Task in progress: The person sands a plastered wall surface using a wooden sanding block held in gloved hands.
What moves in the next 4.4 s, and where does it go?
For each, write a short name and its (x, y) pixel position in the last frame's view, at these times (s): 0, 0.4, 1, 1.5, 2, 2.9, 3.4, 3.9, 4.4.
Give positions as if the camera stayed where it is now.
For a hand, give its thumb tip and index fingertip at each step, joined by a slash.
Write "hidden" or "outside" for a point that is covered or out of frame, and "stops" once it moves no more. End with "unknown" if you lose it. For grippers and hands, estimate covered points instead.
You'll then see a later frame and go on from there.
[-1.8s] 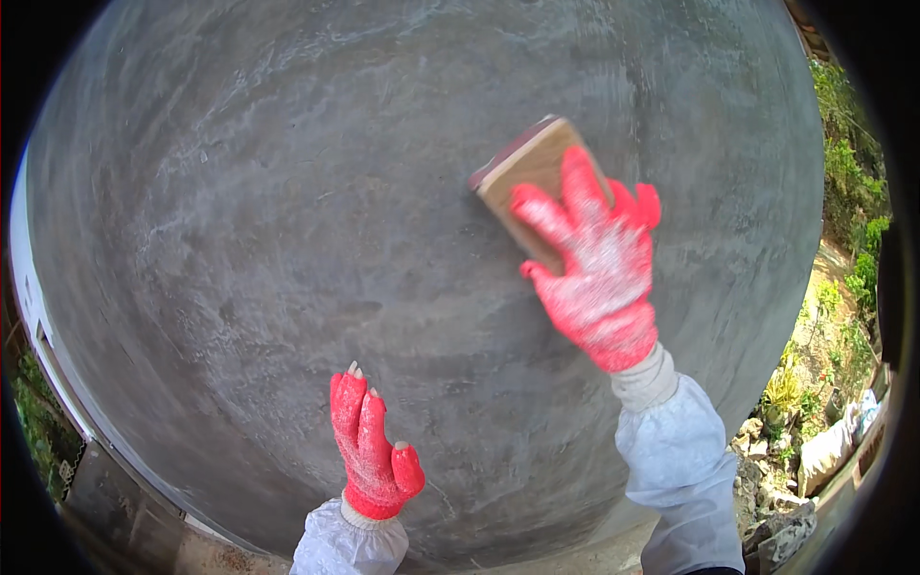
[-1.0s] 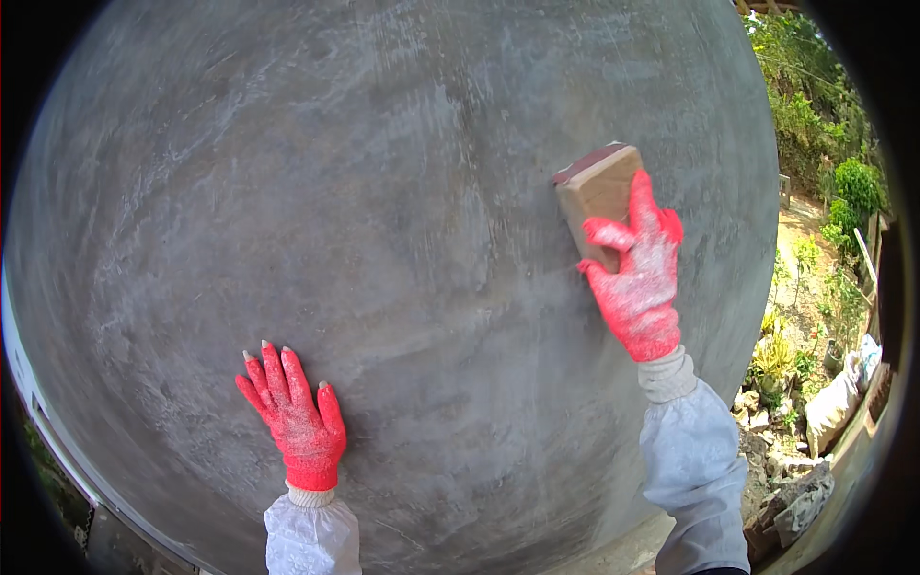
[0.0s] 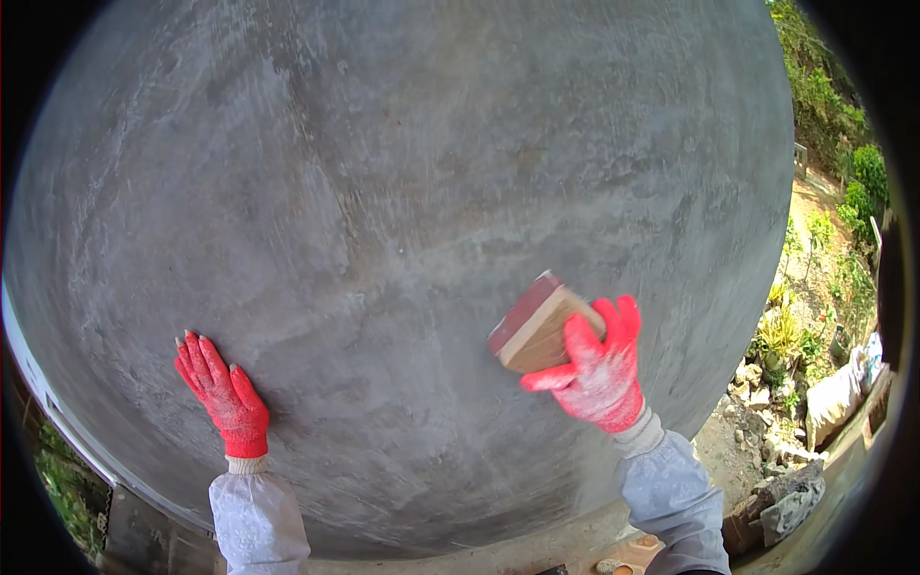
wooden sanding block: (545, 328) (531, 397) (520, 332) (441, 380) (363, 385) (223, 385) (212, 406) (175, 407) (138, 366)
right hand: (551, 372)/(556, 333) (544, 405)/(554, 361) (542, 374)/(549, 323) (477, 400)/(460, 359) (404, 407)/(372, 370) (247, 391)/(201, 370) (229, 410)/(187, 387) (181, 387)/(147, 372) (147, 367)/(117, 354)

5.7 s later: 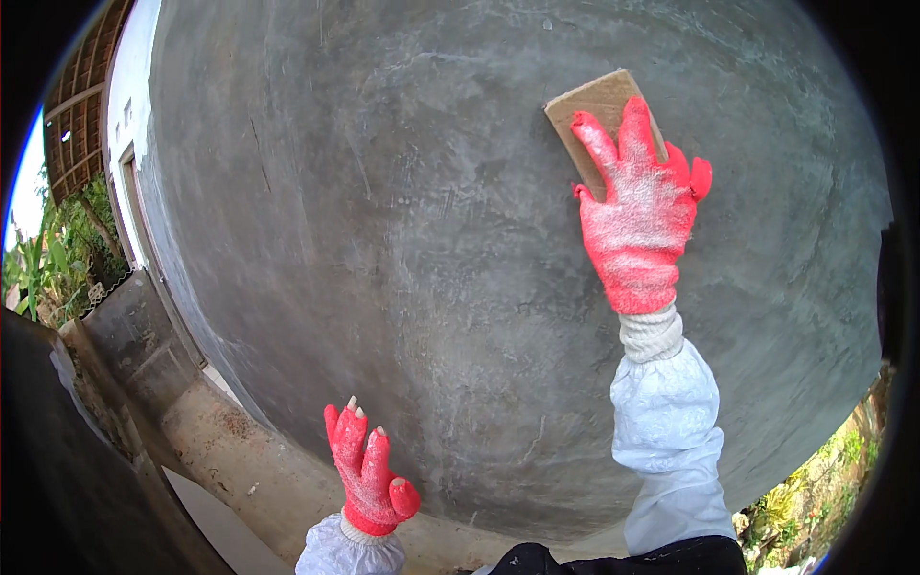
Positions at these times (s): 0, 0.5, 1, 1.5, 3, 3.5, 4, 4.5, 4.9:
wooden sanding block: (608, 137) (731, 214) (802, 281) (834, 317) (832, 381) (819, 392) (823, 363) (826, 317) (676, 336)
left hand: (404, 474)/(385, 426) (434, 449)/(427, 401) (516, 414)/(520, 366) (628, 353)/(641, 304) (652, 290)/(672, 248) (655, 293)/(677, 250) (662, 299)/(675, 258) (606, 393)/(635, 350) (565, 431)/(580, 395)
right hand: (571, 206)/(562, 147) (676, 264)/(694, 212) (757, 289)/(790, 261) (805, 316)/(838, 300) (797, 380)/(828, 368) (803, 393)/(830, 386) (802, 365)/(829, 354) (786, 327)/(815, 303) (666, 373)/(685, 339)

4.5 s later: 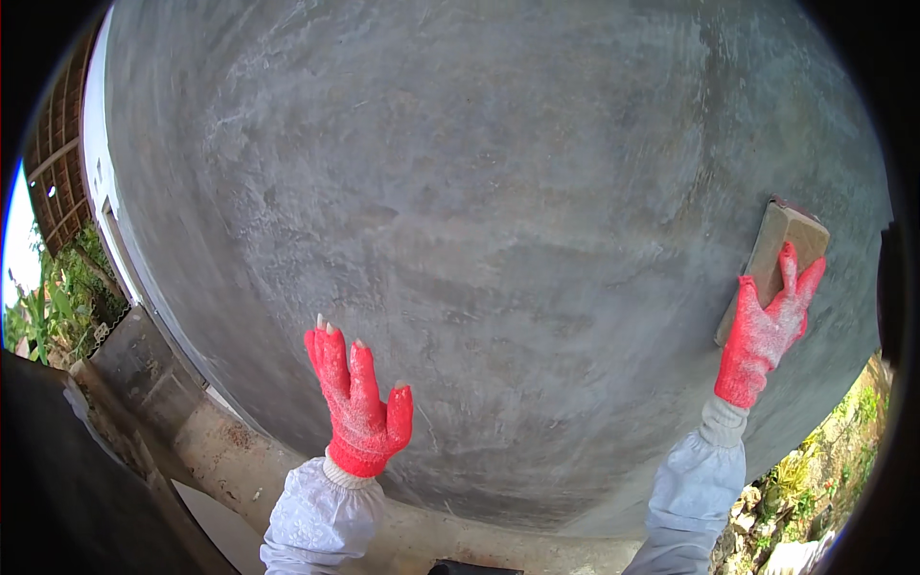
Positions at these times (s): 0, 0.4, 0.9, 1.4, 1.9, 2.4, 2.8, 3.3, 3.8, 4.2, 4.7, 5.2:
wooden sanding block: (776, 270) (519, 317) (426, 291) (353, 245) (295, 223) (302, 313) (342, 368) (343, 380) (362, 383) (456, 312) (562, 328) (657, 357)
left hand: (397, 384)/(368, 341) (362, 418)/(330, 383) (310, 423)/(280, 389) (293, 423)/(264, 391) (280, 434)/(251, 404) (269, 446)/(242, 416) (275, 450)/(252, 418) (273, 445)/(255, 412) (276, 435)/(264, 400) (301, 430)/(291, 395) (361, 422)/(356, 383) (439, 398)/(435, 356)
right hand: (713, 290)/(755, 251) (519, 360)/(522, 320) (439, 337)/(429, 289) (370, 289)/(348, 235) (327, 257)/(289, 214) (311, 316)/(280, 285) (341, 374)/(313, 349) (339, 382)/(317, 351) (357, 388)/(343, 360) (448, 360)/(439, 331) (526, 369)/(550, 351) (612, 386)/(649, 372)

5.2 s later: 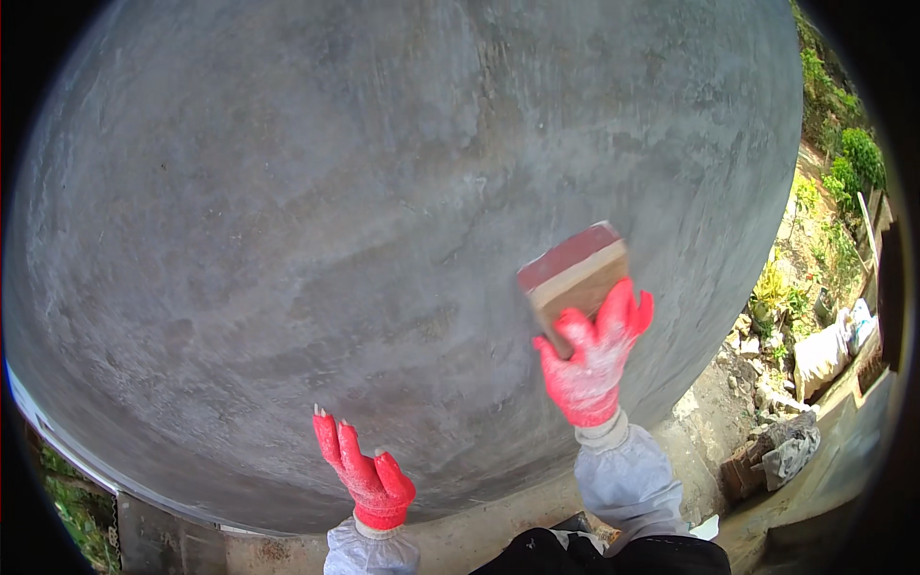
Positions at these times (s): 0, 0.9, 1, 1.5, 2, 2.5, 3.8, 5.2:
wooden sanding block: (578, 283) (723, 241) (723, 241) (720, 261) (705, 260) (637, 279) (383, 460) (355, 476)
left hand: (373, 453)/(339, 419) (370, 377)/(337, 350) (374, 377)/(339, 349) (374, 382)/(341, 351) (369, 383)/(337, 350) (368, 437)/(325, 414) (330, 570)/(285, 553) outside
right hand: (545, 338)/(576, 306) (688, 256)/(741, 227) (689, 263)/(738, 235) (708, 265)/(741, 248) (677, 277)/(727, 246) (586, 336)/(612, 313) (393, 462)/(367, 460) (359, 475)/(329, 475)

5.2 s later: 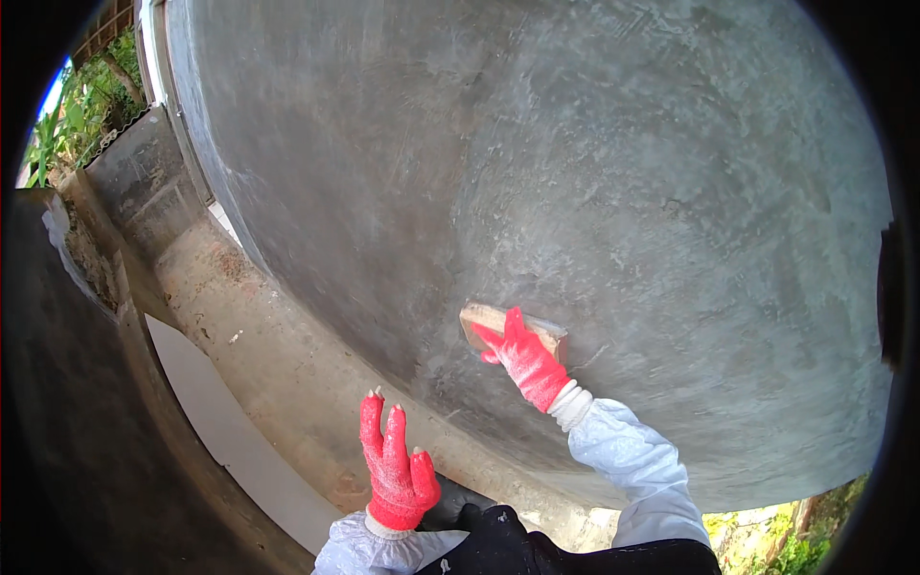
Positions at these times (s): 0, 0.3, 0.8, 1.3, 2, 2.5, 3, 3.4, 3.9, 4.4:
wooden sanding block: (512, 332) (616, 210) (684, 148) (727, 148) (557, 354) (616, 371) (663, 400) (764, 430) (770, 455) (778, 461)
left hand: (413, 453)/(395, 409) (393, 450)/(376, 408) (421, 444)/(414, 400) (411, 447)/(403, 399) (460, 444)/(469, 398) (521, 422)/(545, 377) (635, 383)/(661, 342) (672, 323)/(717, 312) (669, 323)/(713, 312) (671, 320)/(711, 307)
right hand: (509, 333)/(491, 306) (567, 268)/(609, 223) (626, 208)/(683, 158) (647, 215)/(692, 166) (540, 361)/(560, 342) (593, 372)/(635, 361) (645, 404)/(680, 403) (732, 423)/(751, 433) (743, 442)/(766, 452) (757, 440)/(778, 452)

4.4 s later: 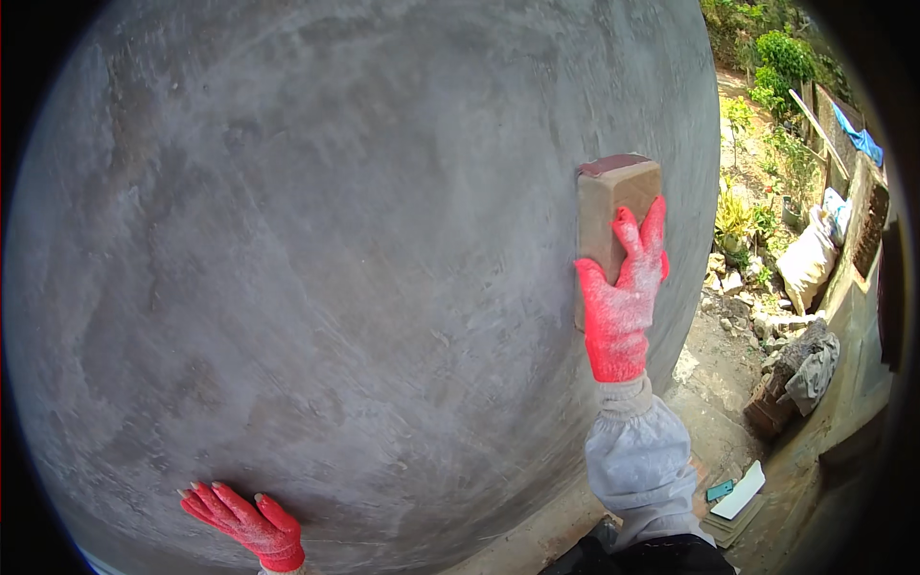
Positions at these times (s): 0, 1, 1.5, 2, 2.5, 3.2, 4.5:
wooden sanding block: (618, 230) (656, 234) (599, 289) (661, 201) (583, 73) (481, 208) (618, 222)
left hand: (250, 496)/(211, 478) (224, 500)/(183, 482) (212, 505)/(177, 495) (215, 497)/(178, 484) (223, 497)/(186, 487) stops
right hand: (554, 287)/(593, 237) (622, 264)/(650, 230) (575, 333)/(622, 270) (626, 214)/(653, 165) (548, 98)/(556, 23) (515, 275)/(506, 214) (605, 241)/(629, 183)

